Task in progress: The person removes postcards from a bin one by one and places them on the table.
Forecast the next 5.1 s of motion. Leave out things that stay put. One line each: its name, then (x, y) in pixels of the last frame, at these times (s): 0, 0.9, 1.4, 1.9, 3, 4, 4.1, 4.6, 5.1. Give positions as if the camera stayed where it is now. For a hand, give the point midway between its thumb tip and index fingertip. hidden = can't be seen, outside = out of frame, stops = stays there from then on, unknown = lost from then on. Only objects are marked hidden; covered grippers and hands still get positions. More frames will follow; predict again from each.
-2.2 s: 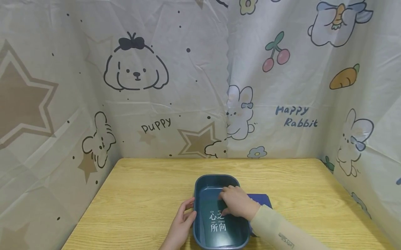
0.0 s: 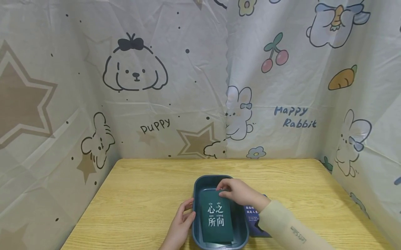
green postcard with large 心之所向 text: (216, 217) (222, 210) (231, 204) (244, 201) (261, 205) (258, 211) stops
right hand: (213, 190) (219, 184) (228, 179) (240, 175) (253, 183) (250, 189) stops

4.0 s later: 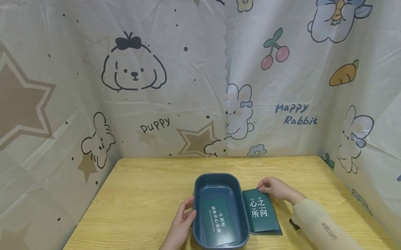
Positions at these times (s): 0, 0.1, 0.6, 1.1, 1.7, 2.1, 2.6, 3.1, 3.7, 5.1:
right hand: (252, 187) (252, 187) (252, 189) (253, 189) (253, 190) (254, 190) (252, 189) (244, 177) (220, 188) (214, 203)

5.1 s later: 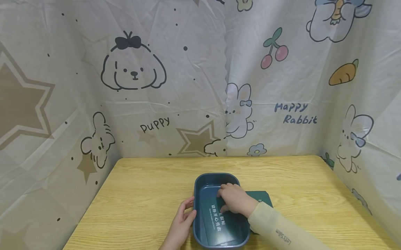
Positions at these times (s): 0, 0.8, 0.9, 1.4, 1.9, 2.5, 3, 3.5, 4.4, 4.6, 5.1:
green postcard with sideways 一生很短 text: (218, 219) (218, 219) (218, 219) (218, 218) (218, 216) (217, 213) (228, 200) (247, 198) (266, 208) (265, 209) (264, 210)
right hand: (214, 202) (214, 202) (214, 202) (213, 198) (214, 193) (215, 188) (227, 175) (242, 172) (257, 183) (255, 185) (253, 187)

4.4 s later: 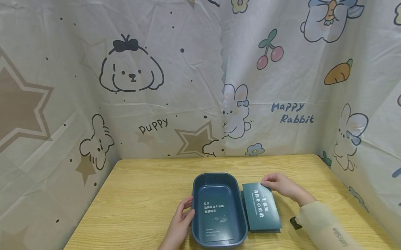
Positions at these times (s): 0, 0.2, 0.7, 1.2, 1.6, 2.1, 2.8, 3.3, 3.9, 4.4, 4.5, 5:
green postcard with sideways 一生很短 text: (261, 206) (260, 207) (259, 207) (258, 207) (257, 208) (256, 208) (256, 208) (255, 200) stops
right hand: (254, 182) (252, 185) (251, 186) (252, 186) (252, 187) (252, 188) (252, 188) (252, 184) (230, 177) (212, 190) (211, 194) (212, 200)

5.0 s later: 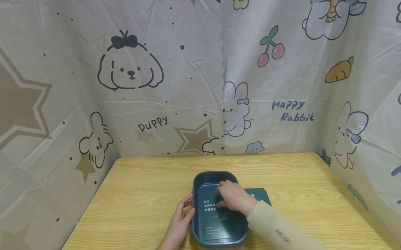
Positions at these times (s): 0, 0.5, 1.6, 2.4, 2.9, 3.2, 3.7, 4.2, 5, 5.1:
green postcard with small text and planet drawings: (217, 217) (217, 217) (217, 217) (216, 215) (216, 214) (216, 210) (216, 205) (230, 194) (262, 196) (263, 198)
right hand: (212, 198) (214, 199) (214, 199) (214, 198) (213, 190) (213, 186) (217, 181) (229, 169) (254, 173) (255, 175)

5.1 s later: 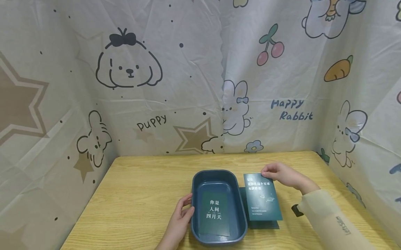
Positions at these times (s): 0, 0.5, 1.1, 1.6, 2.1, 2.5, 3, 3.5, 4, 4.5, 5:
green postcard with small text and planet drawings: (263, 197) (260, 201) (257, 204) (256, 205) (256, 204) (256, 204) (257, 205) (257, 206) (257, 202) stops
right hand: (254, 173) (251, 179) (250, 182) (248, 185) (249, 185) (250, 185) (251, 185) (251, 185) (246, 178) (228, 173) (211, 189)

